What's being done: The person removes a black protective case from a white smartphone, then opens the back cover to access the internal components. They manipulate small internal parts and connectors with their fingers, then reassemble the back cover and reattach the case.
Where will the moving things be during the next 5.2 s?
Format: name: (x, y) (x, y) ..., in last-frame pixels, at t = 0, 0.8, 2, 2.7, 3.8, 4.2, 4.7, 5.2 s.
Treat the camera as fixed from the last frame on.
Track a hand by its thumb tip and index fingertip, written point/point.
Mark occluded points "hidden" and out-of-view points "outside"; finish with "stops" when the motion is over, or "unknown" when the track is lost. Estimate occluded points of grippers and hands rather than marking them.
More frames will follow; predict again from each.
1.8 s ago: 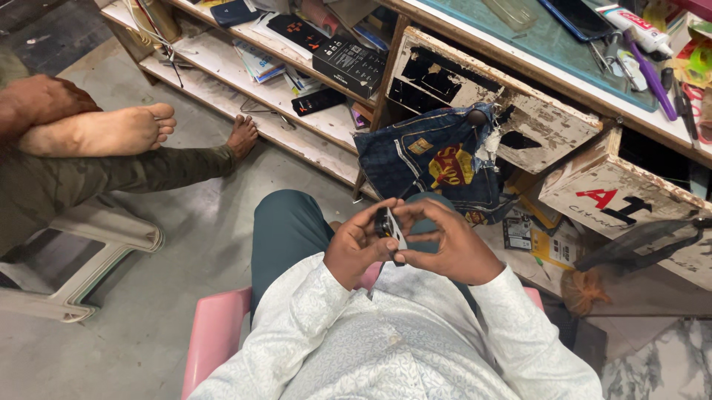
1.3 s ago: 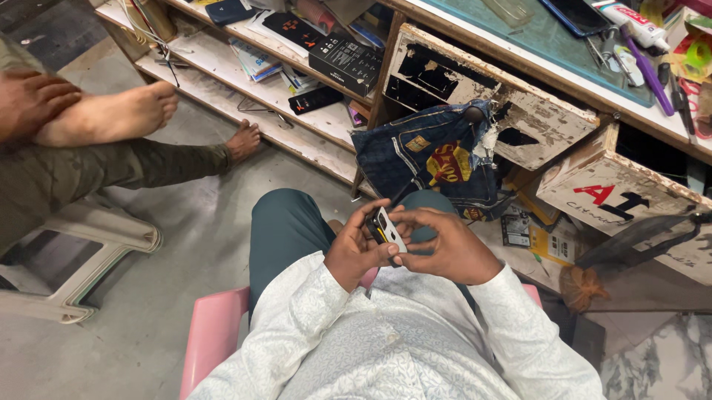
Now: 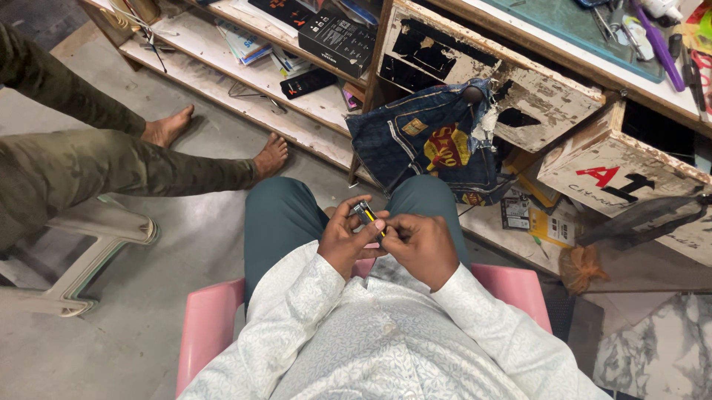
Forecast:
opened smartphone body with yellow battery: (370, 222) (370, 228) (373, 231) (379, 239) (377, 238) (373, 237) (371, 237) (360, 235)
phone back cover, dark inside: (378, 221) (384, 218) (390, 220) (402, 229) (405, 226) (403, 229) (402, 231) (391, 238)
left hand: (379, 222)/(369, 199) (376, 223)/(370, 198) (379, 227)/(375, 200) (380, 240)/(387, 198) (375, 233)/(382, 199) (371, 231)/(384, 202) (376, 237)/(383, 204) (383, 236)/(380, 209)
right hand: (387, 232)/(385, 227) (397, 224)/(397, 223) (399, 222)/(396, 196) (401, 216)/(396, 204) (410, 217)/(405, 201) (408, 219)/(412, 210) (408, 222)/(412, 211) (403, 230)/(405, 221)

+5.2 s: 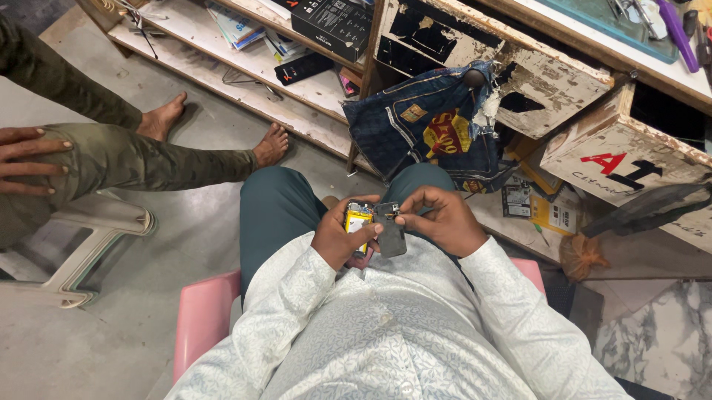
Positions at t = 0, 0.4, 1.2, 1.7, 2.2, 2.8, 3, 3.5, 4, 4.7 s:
phone back cover, dark inside: (389, 229) (387, 228) (382, 224) (382, 223) (383, 223) (385, 221) (386, 217) (388, 214) stops
left hand: (381, 228)/(378, 200) (379, 226)/(374, 202) (374, 220)/(369, 203) stops
right hand: (402, 221)/(404, 212) (397, 224)/(402, 215) (394, 226)/(396, 219) (398, 223)/(397, 219) (401, 221)/(399, 217) (399, 211)/(401, 203) (402, 207)/(405, 194) (401, 206)/(399, 194) (395, 211)/(393, 198) (388, 220)/(389, 212)

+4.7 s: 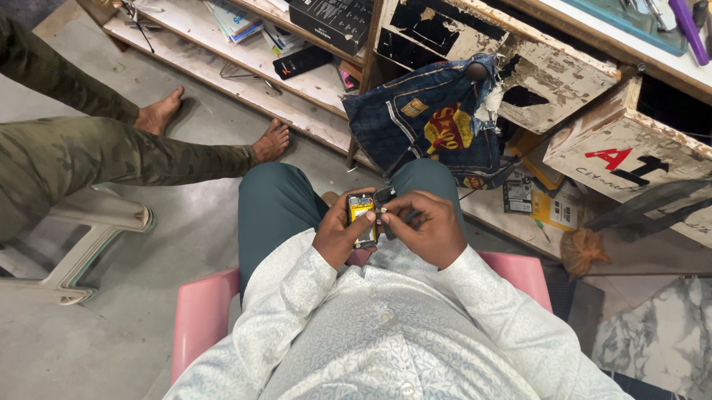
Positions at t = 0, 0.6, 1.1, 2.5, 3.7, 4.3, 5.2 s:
opened smartphone body with yellow battery: (363, 220) (363, 223) (372, 232) (370, 243) (371, 246) (371, 243) (373, 240)
phone back cover, dark inside: (388, 209) (387, 212) (394, 227) (393, 253) stops
left hand: (371, 213)/(373, 192) (371, 215)/(375, 195) (366, 227)/(383, 204) (372, 232)/(386, 219) (377, 222)/(385, 232) (371, 222)/(378, 225) (372, 220)/(374, 226)
right hand: (387, 218)/(389, 209) (381, 230)/(373, 217) (381, 219)/(381, 206) (391, 224)/(384, 217) (381, 226)/(379, 218) (387, 227)/(381, 216) (384, 223)/(385, 213)

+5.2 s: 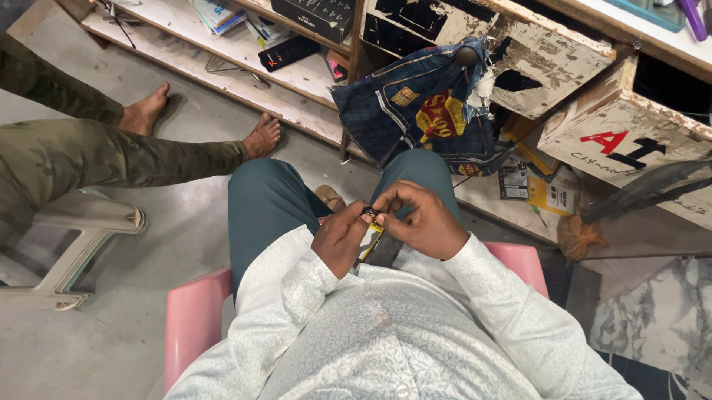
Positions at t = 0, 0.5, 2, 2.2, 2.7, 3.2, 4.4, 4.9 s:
left hand: (366, 217)/(369, 223) (368, 215)/(369, 224) (366, 213)/(369, 220) (368, 214)/(371, 223) (367, 211)/(371, 219) (368, 219)/(368, 206) (364, 214)/(373, 214) (367, 216)/(375, 215)

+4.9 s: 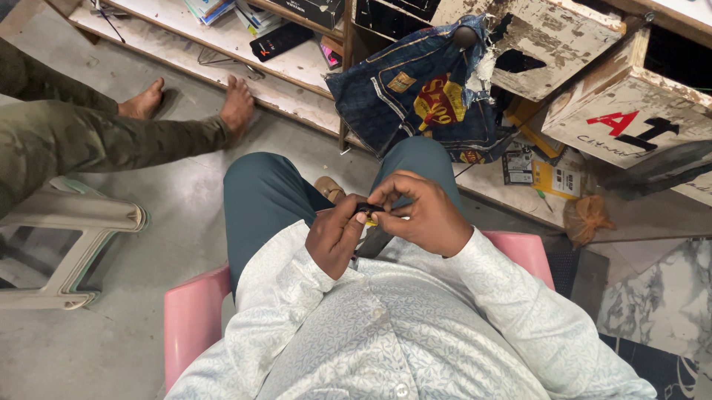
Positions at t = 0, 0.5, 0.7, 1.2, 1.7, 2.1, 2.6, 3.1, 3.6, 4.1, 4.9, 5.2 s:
opened smartphone body with yellow battery: (364, 232) (364, 234) (365, 233) (355, 225) (361, 218) (364, 218) (364, 218) (364, 218) (364, 221) (361, 223) (363, 230) (366, 234)
phone back cover, dark inside: (377, 240) (378, 241) (379, 242) (377, 234) (384, 215) (388, 213) (387, 212) (387, 213) (387, 217) (384, 223) (387, 237) (389, 240)
left hand: (364, 211)/(373, 210) (366, 213)/(373, 214) (367, 214)/(372, 214) (344, 204)/(362, 201) (347, 201)/(364, 182) (353, 203)/(367, 184) (351, 202)/(366, 182) (352, 203)/(367, 184) (351, 199)/(367, 187) (352, 200)/(369, 192) (361, 206)/(373, 200) (366, 210)/(375, 203)

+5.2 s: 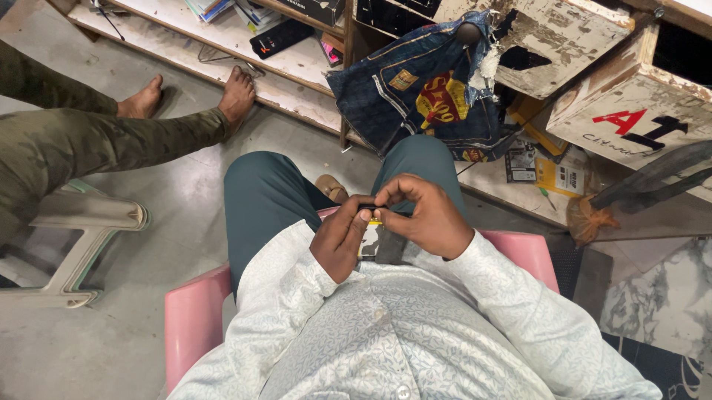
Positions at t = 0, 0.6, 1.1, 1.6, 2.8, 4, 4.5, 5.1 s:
left hand: (368, 209)/(378, 203) (369, 215)/(375, 206) (372, 222)/(379, 205) (366, 222)/(378, 206) (374, 223)/(381, 210) (366, 225)/(381, 209) stops

